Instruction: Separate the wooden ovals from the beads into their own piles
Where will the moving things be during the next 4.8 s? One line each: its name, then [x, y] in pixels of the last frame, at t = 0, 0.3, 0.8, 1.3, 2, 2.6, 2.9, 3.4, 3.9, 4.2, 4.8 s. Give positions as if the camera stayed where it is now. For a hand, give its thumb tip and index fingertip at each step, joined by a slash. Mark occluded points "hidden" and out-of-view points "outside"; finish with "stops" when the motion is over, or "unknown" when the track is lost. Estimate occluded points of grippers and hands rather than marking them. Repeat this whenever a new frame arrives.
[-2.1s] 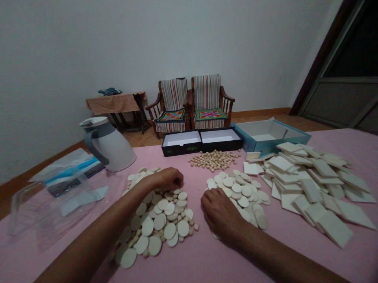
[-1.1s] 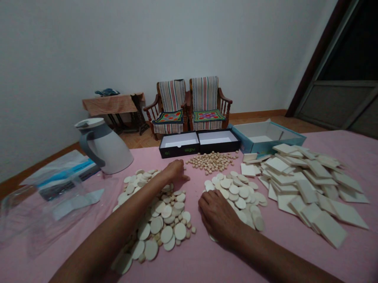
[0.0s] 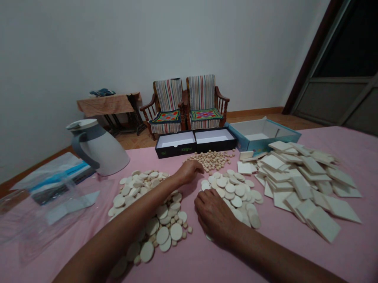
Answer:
flat wooden oval: hidden hidden hidden hidden [180, 182] [195, 183] hidden hidden hidden hidden hidden
small wooden bead: hidden hidden hidden hidden hidden hidden hidden [175, 192] [201, 173] [201, 175] hidden
left hand: [197, 173]/[205, 175] [206, 173]/[214, 172] [174, 190]/[182, 189] [177, 195]/[181, 194] [184, 187]/[185, 185] [193, 181]/[197, 181] [180, 188]/[183, 186] [172, 196]/[175, 191] [196, 178]/[199, 176] [165, 194]/[169, 193] [156, 205]/[161, 198]
right hand: [201, 211]/[198, 211] [201, 211]/[198, 211] [200, 211]/[198, 212] [200, 211]/[198, 212] [201, 211]/[198, 211] [194, 214]/[195, 216] [202, 231]/[201, 237] [207, 234]/[205, 240] [208, 232]/[206, 237] [205, 233]/[200, 234] [176, 213]/[169, 208]

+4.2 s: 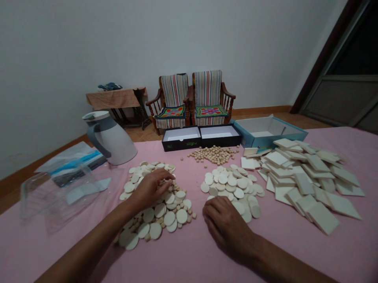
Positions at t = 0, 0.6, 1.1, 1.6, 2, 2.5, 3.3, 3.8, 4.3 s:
flat wooden oval: hidden [179, 196] [217, 174] hidden hidden hidden hidden hidden hidden
flat wooden oval: hidden hidden [182, 197] [182, 197] [233, 174] hidden hidden hidden hidden
flat wooden oval: hidden hidden hidden hidden [186, 205] [187, 204] [229, 179] hidden hidden
left hand: [172, 182]/[175, 182] [164, 191]/[167, 186] stops
right hand: [208, 218]/[203, 218] [182, 200]/[175, 195] [219, 179]/[213, 172] [186, 199]/[182, 197] [238, 178]/[233, 175] [195, 206]/[186, 205] [232, 184]/[228, 178] [180, 202]/[175, 198] [204, 185]/[197, 186]

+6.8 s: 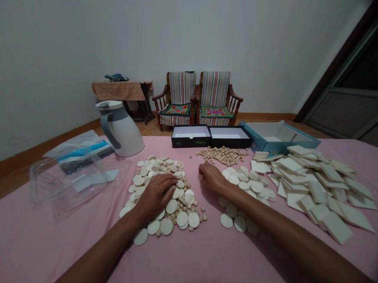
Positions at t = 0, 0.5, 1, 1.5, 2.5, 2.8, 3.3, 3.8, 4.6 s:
right hand: [205, 176]/[200, 175] [192, 186]/[188, 185] [194, 179]/[190, 177] [205, 169]/[199, 166] [199, 173]/[195, 169] [190, 178]/[187, 178] [196, 171]/[190, 169] [190, 180]/[186, 179] [193, 182]/[190, 181]

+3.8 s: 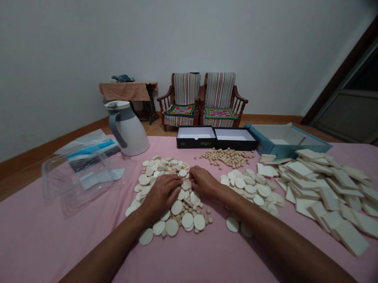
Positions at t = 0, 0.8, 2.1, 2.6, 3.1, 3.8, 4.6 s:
small wooden bead: hidden [209, 212] [205, 211] [210, 187] hidden hidden hidden
right hand: [195, 181]/[191, 180] [198, 183]/[196, 182] [216, 224]/[209, 222] [217, 191]/[210, 187] [210, 214]/[205, 214] [215, 177]/[212, 179] [205, 208]/[201, 209]

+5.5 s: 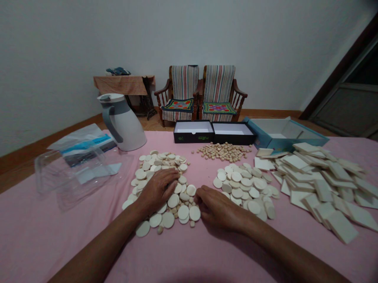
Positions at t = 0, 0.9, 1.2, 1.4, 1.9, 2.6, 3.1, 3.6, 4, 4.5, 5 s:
flat wooden oval: [195, 213] [194, 210] [237, 181] hidden hidden hidden hidden hidden hidden hidden hidden
flat wooden oval: hidden [192, 190] [192, 190] [192, 190] [193, 190] [251, 178] hidden hidden hidden hidden hidden
flat wooden oval: hidden hidden hidden hidden hidden [194, 193] [195, 192] [204, 186] hidden hidden hidden
left hand: [177, 182]/[182, 177] [177, 182]/[182, 177] [176, 181]/[181, 177] [178, 183]/[182, 180] [174, 183]/[178, 179] [175, 185]/[178, 182] [196, 193]/[198, 186] [205, 188]/[206, 186] [205, 170]/[209, 168] [186, 167]/[186, 168] [194, 176]/[196, 173]
right hand: [203, 209]/[197, 206] [198, 220]/[192, 209] [238, 187]/[235, 180] [246, 188]/[242, 180] [198, 194]/[192, 194] [249, 184]/[247, 172] [251, 186]/[246, 183] [266, 179]/[259, 176] stops

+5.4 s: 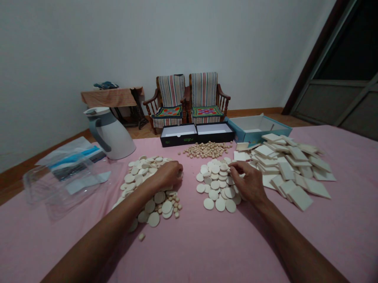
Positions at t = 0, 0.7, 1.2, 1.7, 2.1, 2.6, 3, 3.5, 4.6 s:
mixed pile of wooden ovals and beads: [149, 191] [149, 191] [149, 191] [149, 191] [149, 189] [155, 183] [154, 184] [150, 182] [148, 181]
left hand: [180, 177]/[183, 177] [176, 163]/[179, 165] [180, 158]/[182, 157] [139, 165]/[142, 163] [127, 165]/[131, 164] [140, 170]/[144, 168] [144, 173]/[149, 170] [192, 213]/[194, 198] [174, 174]/[176, 172]
right hand: [233, 168]/[228, 168] [223, 175]/[219, 175] [221, 177]/[217, 177] [170, 221]/[165, 213] [120, 248]/[122, 234] [149, 207]/[150, 202] [162, 184]/[160, 177] [197, 193]/[196, 191] [193, 179]/[191, 175]

